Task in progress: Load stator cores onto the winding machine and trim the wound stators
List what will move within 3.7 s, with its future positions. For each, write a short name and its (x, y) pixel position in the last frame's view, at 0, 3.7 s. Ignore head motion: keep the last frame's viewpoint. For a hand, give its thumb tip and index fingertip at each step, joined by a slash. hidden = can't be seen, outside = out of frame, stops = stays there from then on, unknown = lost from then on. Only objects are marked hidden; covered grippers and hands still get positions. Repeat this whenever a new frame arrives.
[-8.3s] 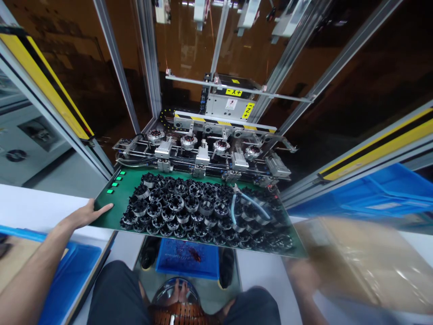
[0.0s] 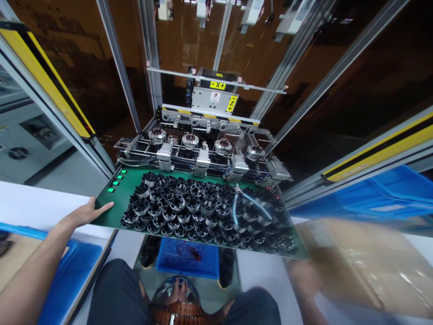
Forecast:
left hand: (114, 201)/(100, 205) (110, 197)/(97, 195)
right hand: (288, 257)/(289, 263) (206, 256)/(209, 255)

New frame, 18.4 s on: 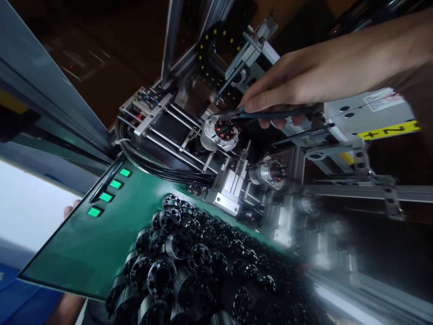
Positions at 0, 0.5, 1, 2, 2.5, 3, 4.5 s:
blue-handled cutting pliers: (257, 114) outside outside outside stops
copper-wound stator: (224, 130) (224, 130) (224, 130) (218, 129) (215, 123) (37, 262) hidden
copper-wound stator: (276, 171) (276, 171) (276, 171) (272, 167) (292, 174) hidden hidden
copper-wound stator: (311, 204) (311, 204) (311, 204) (311, 204) (311, 204) (311, 204) (309, 195)
copper-wound stator: hidden (338, 222) (338, 222) (338, 222) (338, 222) (338, 222) (326, 213)

